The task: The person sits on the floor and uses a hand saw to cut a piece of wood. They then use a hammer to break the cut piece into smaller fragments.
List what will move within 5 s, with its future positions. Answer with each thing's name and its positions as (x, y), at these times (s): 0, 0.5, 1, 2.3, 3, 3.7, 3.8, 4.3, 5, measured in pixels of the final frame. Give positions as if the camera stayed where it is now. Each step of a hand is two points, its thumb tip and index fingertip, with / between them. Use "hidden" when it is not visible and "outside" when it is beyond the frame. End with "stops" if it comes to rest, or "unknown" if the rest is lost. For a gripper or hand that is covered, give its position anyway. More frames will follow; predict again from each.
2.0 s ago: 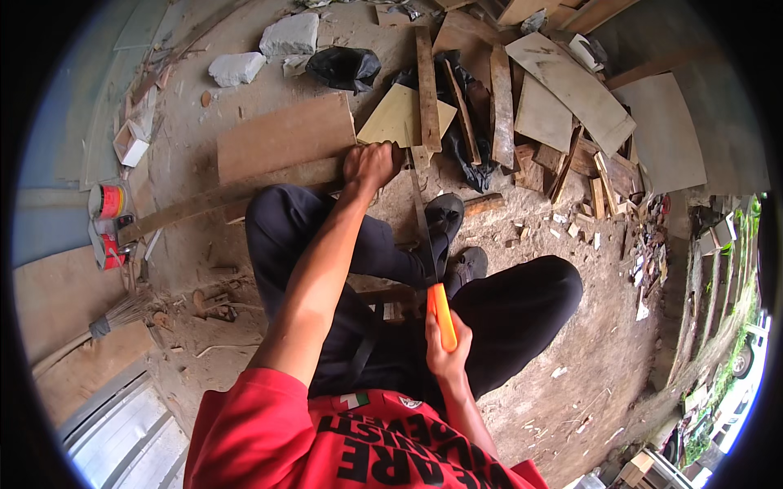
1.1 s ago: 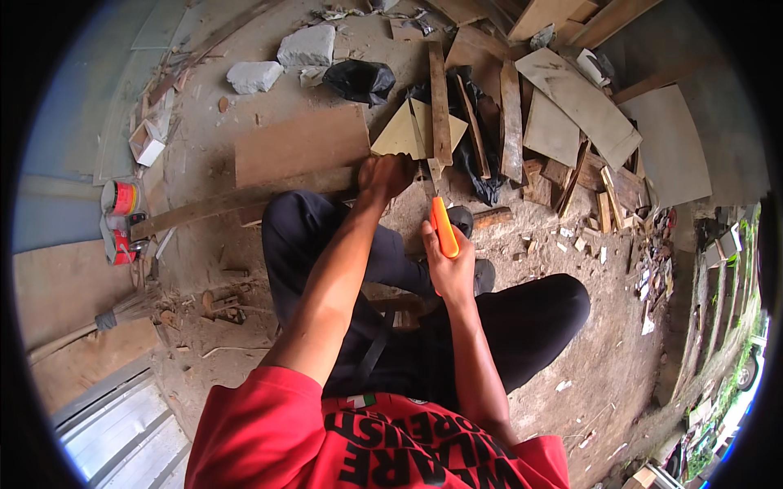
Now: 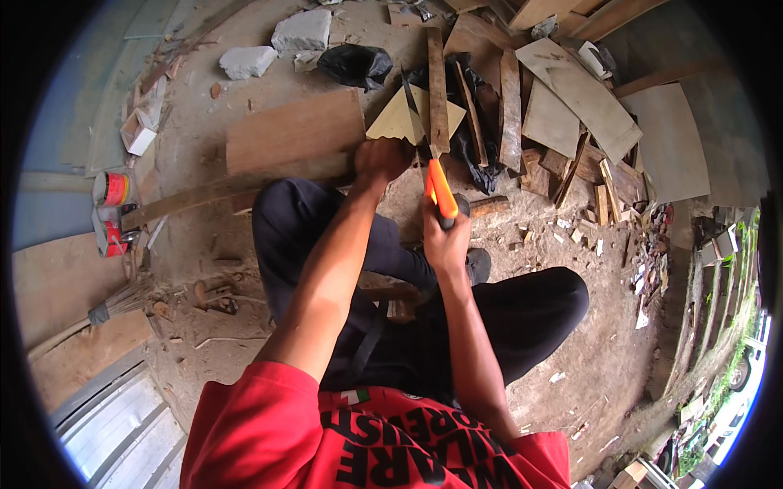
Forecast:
hand saw with orange handle: (434, 166) (445, 205) (444, 280) (430, 149) (425, 139) (438, 166) (430, 158) (452, 247) (456, 268)
right hand: (427, 202)/(428, 212) (436, 245)/(434, 251) (436, 314)/(435, 319) (427, 188)/(432, 197) (423, 184)/(426, 187) (432, 210)/(433, 218) (426, 199)/(429, 206) (443, 291)/(441, 298) (449, 307)/(447, 309)

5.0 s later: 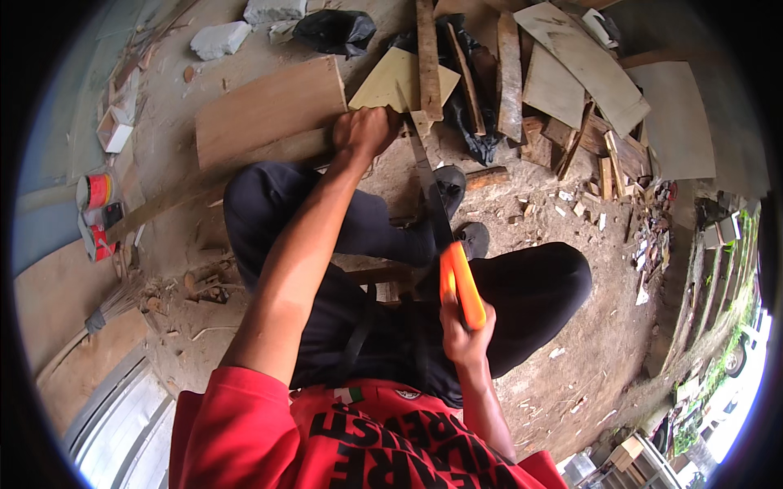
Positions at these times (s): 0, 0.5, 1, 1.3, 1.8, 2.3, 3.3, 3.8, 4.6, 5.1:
hand saw with orange handle: (453, 252) (436, 171) (454, 222) (453, 226) (444, 224) (447, 234) (454, 276) (438, 211) (445, 268) (430, 150)
long narrow wooden plank: (251, 163) (247, 151) (240, 165) (228, 171) (213, 190) (218, 186) (229, 176) (225, 177) (227, 175) (219, 179)
left hand: (389, 117)/(379, 124) (398, 120)/(387, 128) (385, 114)/(384, 120) (387, 115)/(383, 120) (395, 129)/(387, 133) (383, 125)/(381, 131) (386, 130)/(383, 137) (398, 131)/(390, 134) (389, 126)/(386, 131) (404, 133)/(394, 136)
right hand: (446, 296)/(443, 297) (425, 216)/(425, 226) (448, 260)/(447, 275) (445, 263)/(442, 269) (433, 263)/(433, 272) (439, 277)/(442, 290) (449, 315)/(445, 320) (428, 254)/(430, 266) (436, 306)/(436, 316) (422, 191)/(426, 199)

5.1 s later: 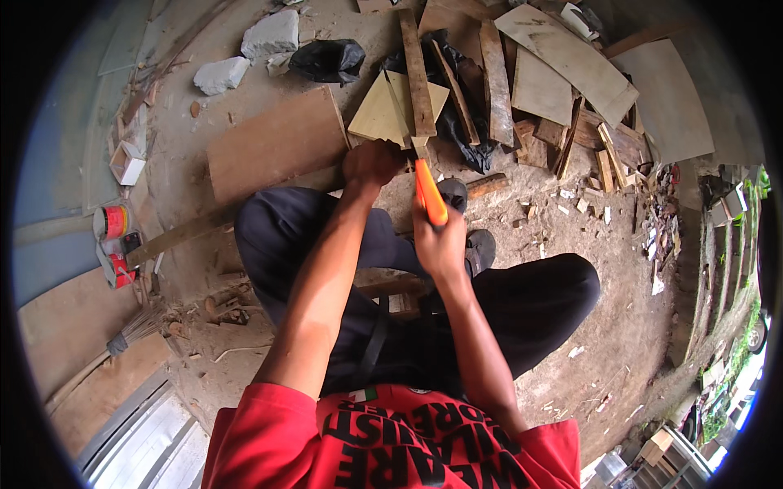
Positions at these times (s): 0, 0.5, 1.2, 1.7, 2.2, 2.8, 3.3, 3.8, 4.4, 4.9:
hand saw with orange handle: (421, 167) (423, 165) (426, 173) (454, 296) (431, 226) (426, 196) (417, 141) (450, 264) (451, 307) (426, 205)
left hand: (399, 153)/(390, 157) (401, 150)/(389, 157) (402, 148)/(392, 157) (381, 148)/(378, 155) (390, 146)/(384, 153) (392, 146)/(385, 150) (399, 154)/(391, 157) (385, 152)/(381, 160) (381, 153)/(378, 159) (389, 151)/(382, 156)
right hand: (417, 206)/(422, 213) (420, 204)/(425, 212) (423, 211)/(426, 216) (449, 329)/(450, 338) (427, 266)/(430, 274) (423, 238)/(425, 242) (417, 181)/(422, 190) (447, 297)/(447, 305) (444, 333)/(446, 341) (419, 242)/(425, 255)

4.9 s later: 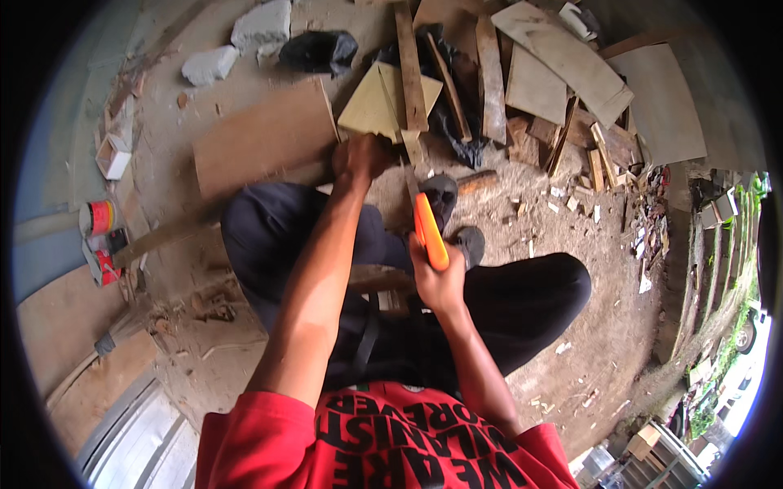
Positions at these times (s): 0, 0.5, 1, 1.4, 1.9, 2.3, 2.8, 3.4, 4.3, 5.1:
hand saw with orange handle: (421, 202) (414, 151) (434, 268) (429, 211) (409, 142) (445, 281) (426, 191) (421, 171) (451, 277) (456, 305)
left hand: (383, 145)/(376, 150) (393, 141)/(379, 149) (369, 137)/(366, 143) (379, 137)/(374, 143) (395, 145)/(379, 148) (371, 141)/(368, 147) (392, 143)/(383, 147) (394, 147)/(385, 152) (370, 139)/(368, 144) (381, 136)/(371, 146)
right hand: (413, 239)/(418, 253) (409, 198)/(416, 209) (427, 301)/(432, 317) (424, 253)/(431, 268) (404, 187)/(410, 195) (435, 305)/(435, 318) (419, 232)/(425, 244) (416, 215)/(421, 230) (439, 309)/(444, 324) (448, 334)/(452, 347)

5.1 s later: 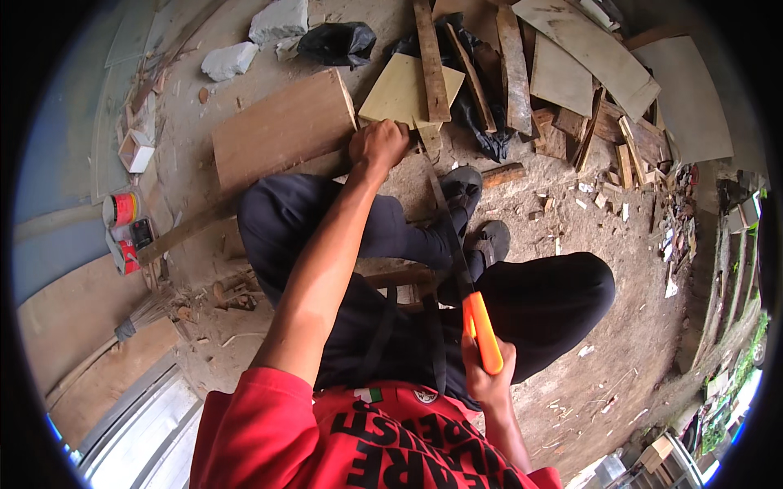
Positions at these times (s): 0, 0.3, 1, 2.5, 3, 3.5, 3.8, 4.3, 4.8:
hand saw with orange handle: (472, 301) (434, 157) (431, 137) (436, 182) (423, 149) (451, 257) (437, 166) (451, 170) (428, 176)
right hand: (463, 331)/(466, 345) (431, 205)/(437, 216) (429, 181)/(437, 198) (430, 227)/(437, 239) (418, 195)/(426, 205) (441, 294)/(446, 303) (430, 210)/(436, 221) (449, 214)/(452, 232) (422, 213)/(430, 220)

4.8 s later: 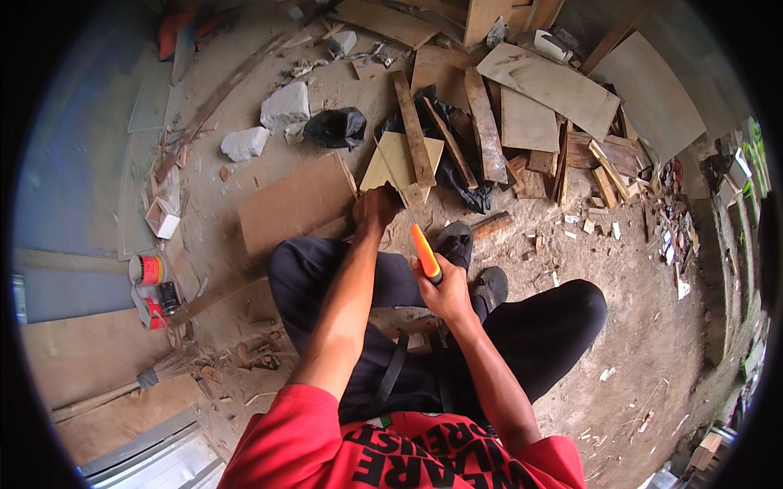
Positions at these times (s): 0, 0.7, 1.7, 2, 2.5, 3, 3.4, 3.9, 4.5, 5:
hand saw with orange handle: (416, 231) (434, 241) (471, 323) (433, 228) (451, 269) (464, 319) (426, 216) (445, 238) (442, 239) (469, 314)
long narrow wooden plank: (257, 268) (264, 275) (264, 269) (262, 270) (261, 270) (262, 271) (262, 270) (268, 279) (264, 270) (261, 271)
left hand: (396, 196)/(389, 195) (407, 198)/(401, 202) (399, 204)/(397, 209) (407, 200)/(403, 203) (402, 204)/(398, 208) (398, 203)/(394, 210) (415, 204)/(404, 206) (405, 196)/(400, 201) (408, 199)/(402, 205) (395, 198)/(393, 209)
right hand: (415, 262)/(423, 267) (435, 274)/(442, 283) (467, 348)/(466, 355) (435, 265)/(440, 276) (453, 305)/(453, 314) (461, 344)/(462, 352) (430, 251)/(434, 259) (446, 271)/(449, 285) (445, 277)/(447, 283) (466, 339)/(466, 343)

